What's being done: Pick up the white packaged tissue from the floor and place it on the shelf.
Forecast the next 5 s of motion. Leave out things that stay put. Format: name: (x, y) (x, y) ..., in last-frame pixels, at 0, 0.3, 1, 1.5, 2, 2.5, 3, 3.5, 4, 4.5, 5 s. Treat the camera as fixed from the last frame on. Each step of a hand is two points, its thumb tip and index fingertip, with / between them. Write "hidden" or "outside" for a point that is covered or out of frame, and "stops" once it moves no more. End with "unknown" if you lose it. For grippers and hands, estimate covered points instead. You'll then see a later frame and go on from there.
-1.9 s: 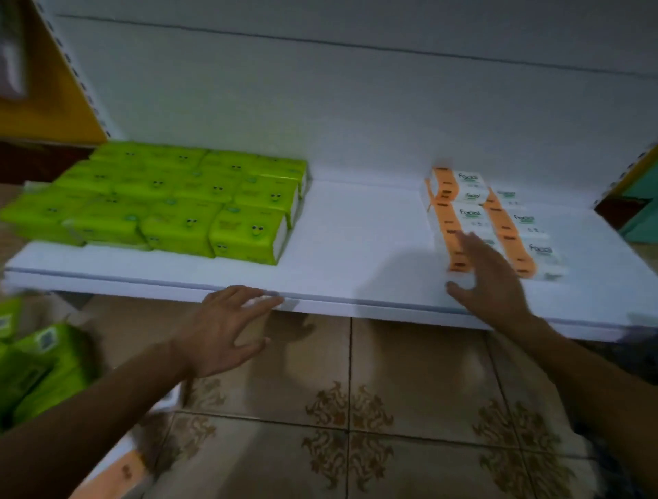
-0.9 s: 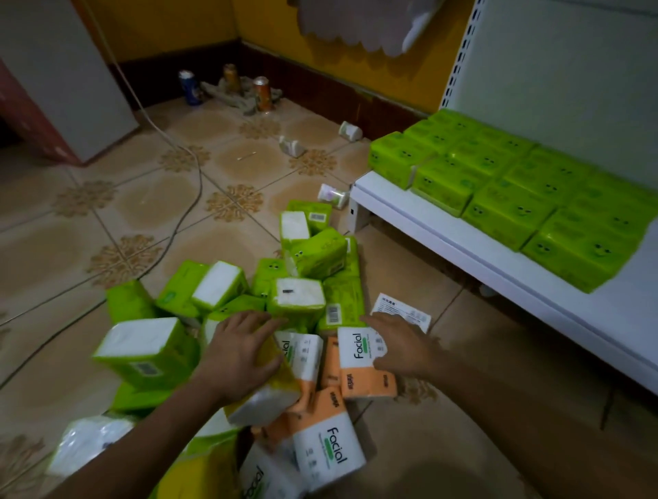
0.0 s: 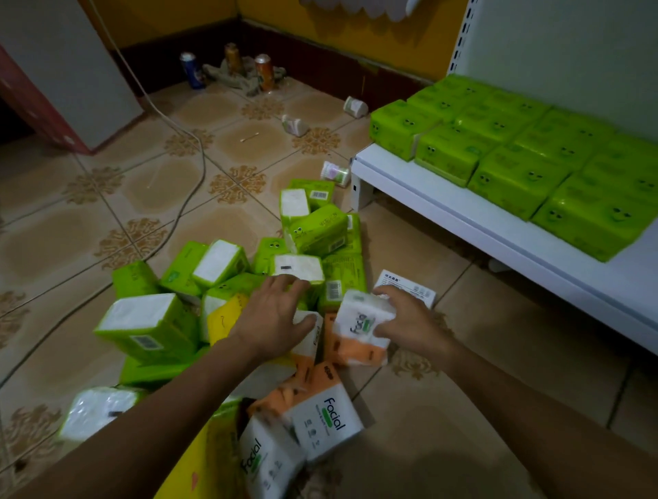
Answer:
white and orange Facial tissue pack: (360, 327) (458, 284) outside outside outside outside stops
white and orange Facial tissue pack: (330, 345) (330, 345) (330, 345) (330, 345) (330, 345) (330, 345) (330, 345) (353, 334) (359, 323) outside outside
white and orange Facial tissue pack: (306, 345) (306, 345) hidden hidden hidden hidden (310, 333) stops
left hand: (322, 313)/(308, 285) (437, 274)/(425, 246) outside outside outside outside (328, 346)/(320, 322) (328, 356)/(333, 340) (346, 357)/(336, 324) outside outside
right hand: (378, 329)/(371, 296) (476, 300)/(468, 267) outside outside outside outside (396, 319)/(403, 287) (359, 370)/(367, 326) (378, 344)/(373, 303) outside outside

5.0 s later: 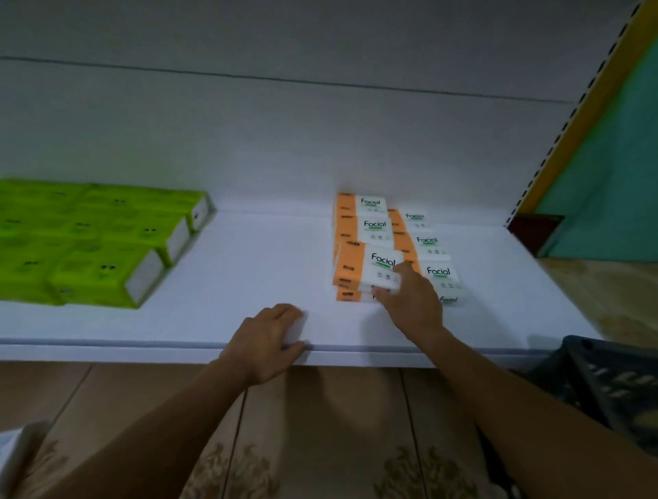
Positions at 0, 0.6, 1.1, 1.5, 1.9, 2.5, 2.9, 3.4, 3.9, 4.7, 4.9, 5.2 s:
white and orange Facial tissue pack: (8, 453) (8, 453) (8, 453) outside outside outside outside (21, 444) outside (309, 202) (385, 205) (425, 216)
left hand: (313, 337)/(306, 300) (194, 359)/(201, 339) outside outside outside outside outside outside outside (247, 274)/(244, 232) (356, 281)/(352, 250) (351, 276)/(339, 244)
right hand: (372, 287)/(388, 268) (310, 285)/(317, 240) outside outside outside outside/(1, 494) outside/(7, 413) (28, 458)/(41, 414) outside/(9, 422) (322, 224)/(335, 187) (402, 223)/(415, 193) (437, 224)/(451, 204)

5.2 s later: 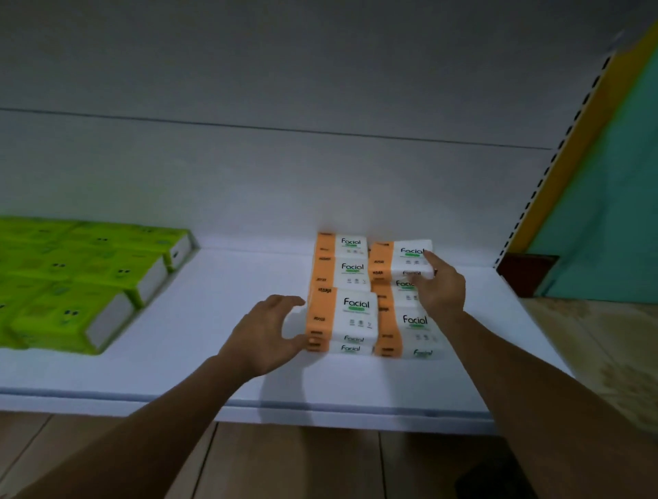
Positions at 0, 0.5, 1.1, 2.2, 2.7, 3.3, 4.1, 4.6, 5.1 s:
white and orange Facial tissue pack: (401, 261) (398, 259) (391, 252) stops
white and orange Facial tissue pack: hidden hidden hidden outside outside outside (318, 253) (416, 289) (400, 281)
left hand: (312, 330)/(304, 293) (328, 326)/(317, 297) (250, 339)/(253, 298) outside outside outside (251, 340)/(257, 284) (324, 346)/(321, 308) (321, 350)/(321, 309)
right hand: (411, 271)/(426, 250) (412, 276)/(427, 257) (376, 266)/(383, 241) outside outside outside (322, 290)/(333, 240) (435, 309)/(441, 280) (423, 299)/(427, 279)

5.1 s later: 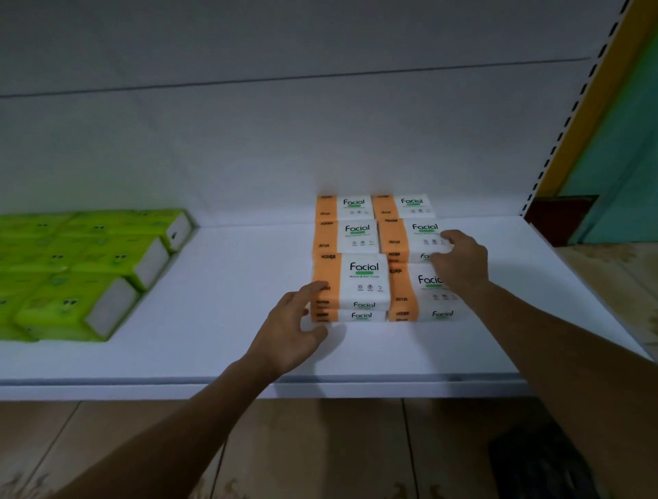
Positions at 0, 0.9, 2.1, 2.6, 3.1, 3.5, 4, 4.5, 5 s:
white and orange Facial tissue pack: outside outside outside outside (86, 299) (359, 248) (449, 282) (425, 278) (436, 273)
left hand: (327, 319)/(324, 276) outside outside outside outside/(16, 320) (328, 305)/(322, 254) (332, 323)/(324, 289) (327, 334)/(326, 294) (74, 389)/(122, 314)
right hand: (439, 255)/(443, 233) outside outside outside (91, 323)/(104, 275) (372, 278)/(391, 240) (470, 308)/(483, 286) (450, 306)/(454, 275) (220, 287)/(211, 232)

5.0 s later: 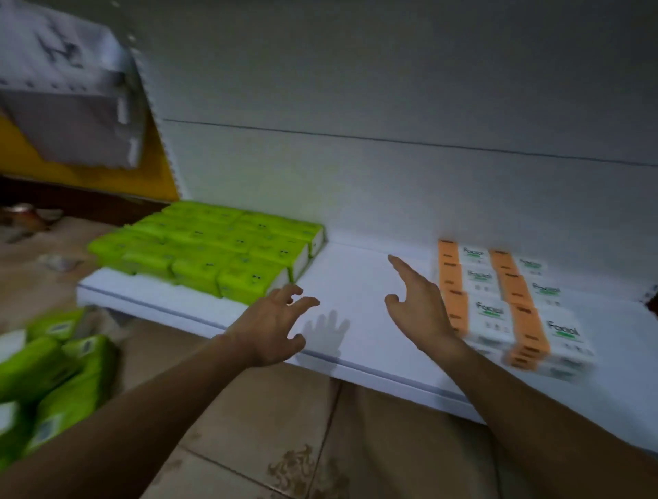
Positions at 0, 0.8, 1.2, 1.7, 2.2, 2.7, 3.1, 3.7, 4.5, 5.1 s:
white and orange Facial tissue pack: outside outside outside outside outside (247, 290) (439, 280) (492, 264) (468, 244) (469, 247)
left hand: (310, 334)/(318, 294) outside outside outside outside (233, 317)/(221, 286) (417, 294)/(414, 267) (481, 282)/(471, 261) (414, 284)/(405, 268) (205, 363)/(207, 337)
right hand: (391, 293)/(391, 252) outside outside outside outside/(16, 475) (250, 296)/(264, 265) (444, 304)/(459, 267) (495, 280)/(513, 257) (478, 258)/(494, 233) (286, 283)/(293, 240)

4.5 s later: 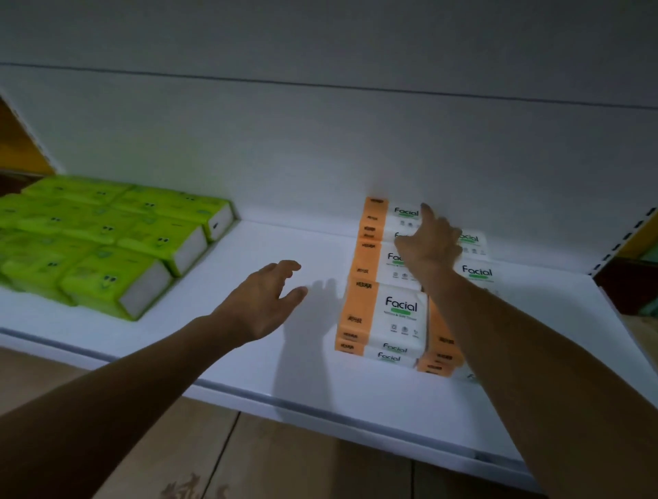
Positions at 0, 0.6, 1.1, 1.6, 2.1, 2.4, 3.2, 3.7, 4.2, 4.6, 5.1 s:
white and orange Facial tissue pack: hidden hidden outside outside outside outside outside outside (272, 270) (432, 277) (397, 268)
left hand: (305, 281)/(301, 258) outside outside outside outside outside outside outside (223, 282)/(228, 248) (334, 323)/(333, 282) (355, 324)/(353, 291)
right hand: (403, 237)/(423, 204) (117, 295)/(131, 232) outside outside outside outside outside outside (282, 290)/(326, 233) (430, 297)/(467, 256) (399, 280)/(427, 246)

